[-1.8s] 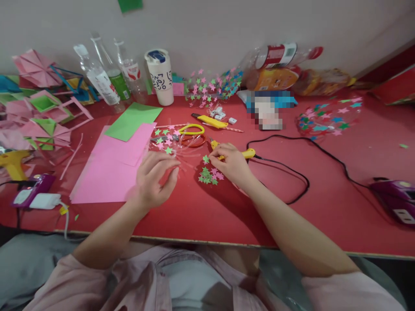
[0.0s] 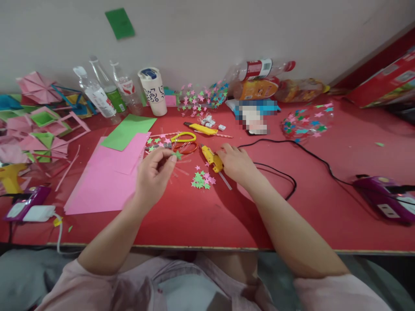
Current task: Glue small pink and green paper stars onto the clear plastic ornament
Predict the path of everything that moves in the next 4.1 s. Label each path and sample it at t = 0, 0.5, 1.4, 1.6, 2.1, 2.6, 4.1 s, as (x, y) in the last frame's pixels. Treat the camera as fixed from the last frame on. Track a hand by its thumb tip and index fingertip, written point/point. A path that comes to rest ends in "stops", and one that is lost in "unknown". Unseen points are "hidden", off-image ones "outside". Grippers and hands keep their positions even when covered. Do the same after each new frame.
yellow hot glue gun: (215, 161) (216, 159) (208, 169) (208, 169) (208, 169) hidden (217, 154)
small green paper star: (178, 155) (170, 150) (170, 150) (170, 150) (170, 150) hidden hidden
left hand: (173, 157)/(175, 163) (166, 154)/(169, 156) (166, 154)/(169, 159) (166, 154)/(169, 159) (166, 154)/(168, 159) (169, 157)/(174, 157) (171, 161)/(172, 161)
right hand: (224, 159)/(218, 157) (201, 165)/(204, 159) (196, 176)/(203, 179) stops

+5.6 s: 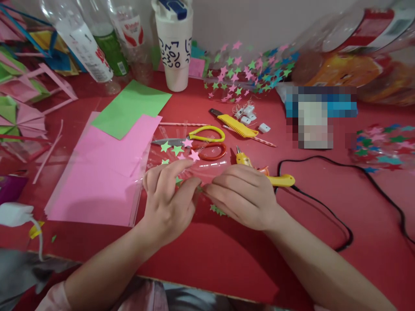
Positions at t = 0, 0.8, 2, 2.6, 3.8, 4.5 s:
left hand: (188, 183)/(197, 182) (191, 192)/(199, 183) (181, 179)/(183, 182) (178, 181)/(181, 187) (181, 178)/(182, 186) (167, 174)/(171, 176)
right hand: (208, 190)/(205, 191) (206, 185)/(204, 189) (192, 184)/(191, 182) (184, 185)/(186, 187) (184, 186)/(185, 189) (190, 188)/(188, 186)

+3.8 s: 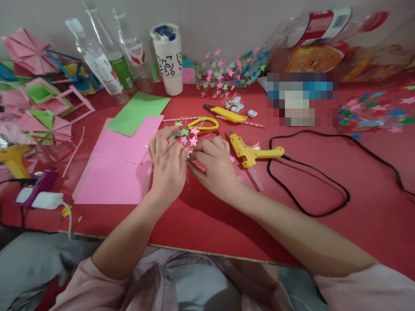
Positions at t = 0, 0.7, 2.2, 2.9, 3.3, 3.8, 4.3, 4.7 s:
left hand: (184, 148)/(186, 156) (173, 140)/(176, 143) (173, 137)/(173, 137) (153, 130)/(151, 125) (146, 127)/(149, 123) (159, 141)/(161, 134) (159, 156)/(160, 153) (169, 174)/(171, 169)
right hand: (188, 158)/(189, 163) (192, 158)/(190, 159) (189, 156)/(185, 149) (222, 130)/(210, 129) (214, 139)/(214, 138) (212, 154)/(210, 145) (215, 148)/(213, 146) (224, 141)/(219, 138)

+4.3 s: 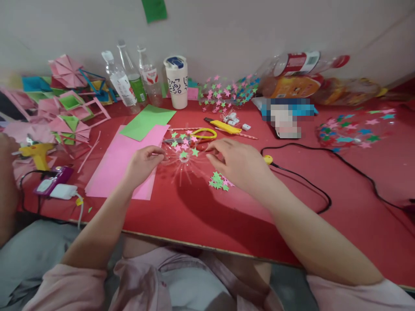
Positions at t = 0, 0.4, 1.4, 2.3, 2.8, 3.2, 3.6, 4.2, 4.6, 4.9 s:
yellow hot glue gun: (267, 159) (267, 159) (267, 159) (267, 159) (267, 159) (238, 159) (257, 156) (245, 182) stops
small pink paper star: hidden hidden hidden (219, 190) (214, 191) (199, 168) (194, 163) stops
left hand: (165, 156)/(166, 154) (173, 172)/(174, 168) (179, 157)/(179, 169) (219, 189)/(218, 200) (209, 189)/(210, 195) (194, 170)/(194, 177) (188, 165)/(189, 172) (189, 168)/(192, 175) stops
right hand: (212, 152)/(211, 150) (219, 146)/(216, 144) (226, 176)/(227, 177) (223, 192)/(217, 192) (223, 189)/(215, 190) (250, 163)/(242, 156) (242, 162)/(244, 155) (229, 189)/(235, 191) (228, 187)/(232, 189) (227, 188)/(229, 189)

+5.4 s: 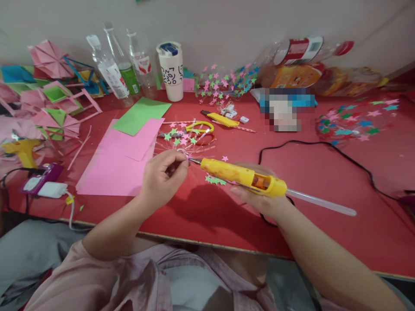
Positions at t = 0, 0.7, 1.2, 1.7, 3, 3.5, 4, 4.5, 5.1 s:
yellow hot glue gun: (242, 176) (243, 155) stops
small pink paper star: (189, 159) (185, 153) (190, 156) (181, 163) (179, 157) (178, 155) (177, 154) (176, 152) hidden
left hand: (183, 163)/(185, 170) (178, 156)/(180, 164) (184, 160)/(183, 164) (175, 161)/(174, 168) (172, 156)/(178, 153) (175, 158)/(179, 155) (174, 158)/(178, 157) (173, 153)/(174, 156) (173, 149)/(172, 151)
right hand: (224, 184)/(229, 186) (249, 160)/(243, 152) (221, 160)/(216, 160) (190, 164)/(184, 169) (181, 157)/(181, 158) (185, 157)/(183, 161) (183, 156)/(182, 157) (186, 152)/(184, 152) (187, 148)/(186, 152)

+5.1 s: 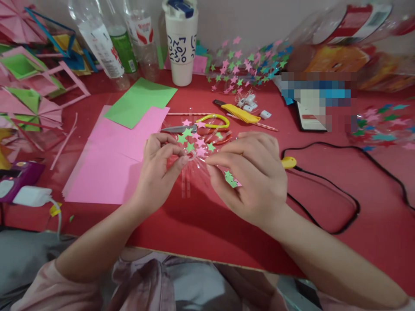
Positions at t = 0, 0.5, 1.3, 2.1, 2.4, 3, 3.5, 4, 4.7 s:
clear plastic spoked ornament with stars: (191, 155) (190, 157) (190, 156) (183, 173) (186, 164) (191, 156) (193, 155) (197, 155) (195, 169)
small pink paper star: hidden hidden hidden hidden hidden hidden (188, 155) (191, 147) (195, 180)
left hand: (185, 155)/(184, 157) (182, 153)/(181, 159) (180, 153)/(180, 160) (175, 152)/(175, 154) (171, 149)/(170, 145) (166, 139)/(162, 139) (166, 142)/(166, 149) (180, 154)/(174, 138) (182, 160)/(175, 150)
right hand: (211, 161)/(207, 165) (214, 162)/(207, 167) (211, 165)/(206, 169) (188, 193)/(187, 188) (188, 190)/(182, 173) (191, 184)/(190, 176) (206, 165)/(204, 166) (211, 173)/(209, 173) (214, 186)/(213, 187)

